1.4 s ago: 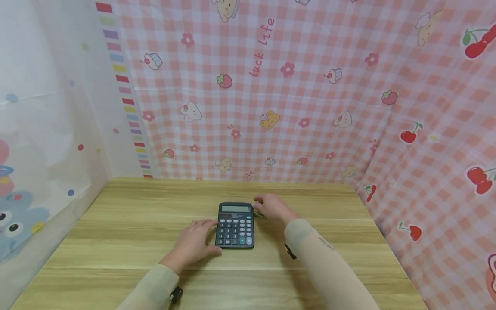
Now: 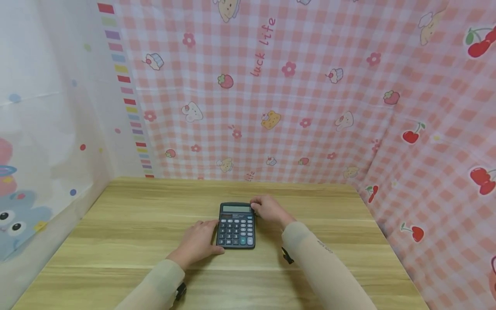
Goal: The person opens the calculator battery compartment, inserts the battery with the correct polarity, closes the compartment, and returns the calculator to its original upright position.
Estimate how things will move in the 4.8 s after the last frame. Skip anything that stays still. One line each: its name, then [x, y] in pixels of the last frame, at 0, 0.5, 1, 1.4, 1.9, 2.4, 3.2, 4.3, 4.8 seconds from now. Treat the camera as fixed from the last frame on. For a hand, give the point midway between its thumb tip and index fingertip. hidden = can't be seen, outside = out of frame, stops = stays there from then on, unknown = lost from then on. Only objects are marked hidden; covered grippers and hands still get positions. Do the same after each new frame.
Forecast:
black desktop calculator: [236, 226] [236, 225] [236, 224] [235, 225] [237, 224] [238, 222] [235, 219] [235, 214] [235, 213]
left hand: [222, 232] [222, 233] [222, 231] [222, 230] [225, 226] [221, 219] [219, 220] [217, 217] [218, 215]

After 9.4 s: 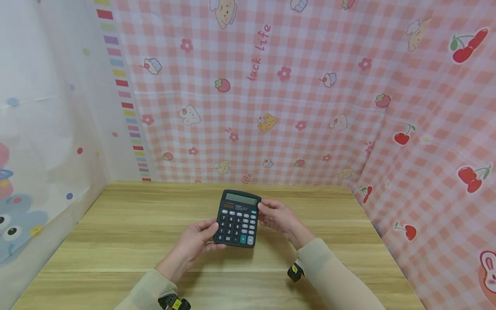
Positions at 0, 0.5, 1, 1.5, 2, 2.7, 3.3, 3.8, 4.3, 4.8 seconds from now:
black desktop calculator: [237, 219] [237, 219] [237, 219] [237, 220] [237, 220] [237, 222] [237, 223] [237, 225] [238, 228] [237, 231]
left hand: [221, 219] [221, 219] [221, 219] [222, 220] [223, 221] [224, 227] [223, 225] [220, 225] [219, 227] [221, 232]

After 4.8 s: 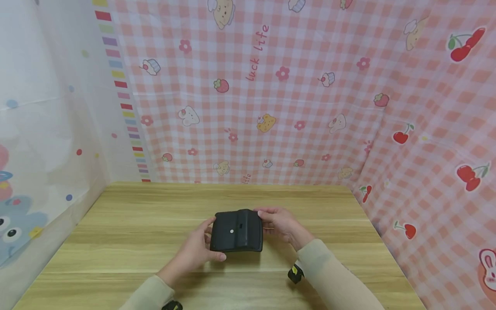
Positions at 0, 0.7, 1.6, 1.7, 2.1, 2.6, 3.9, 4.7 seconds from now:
black desktop calculator: [237, 231] [237, 237] [238, 243] [238, 243] [238, 243] [237, 243] [226, 242] [222, 237]
left hand: [221, 233] [222, 237] [232, 240] [232, 240] [234, 239] [235, 240] [223, 238] [220, 233]
right hand: [254, 209] [252, 212] [249, 217] [250, 216] [249, 216] [249, 217] [256, 220] [261, 233]

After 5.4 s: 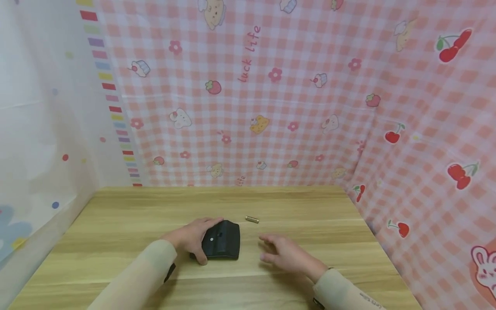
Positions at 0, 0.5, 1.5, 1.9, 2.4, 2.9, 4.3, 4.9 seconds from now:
right hand: [258, 242] [257, 242] [248, 234] [231, 235] [220, 235] [219, 242] stops

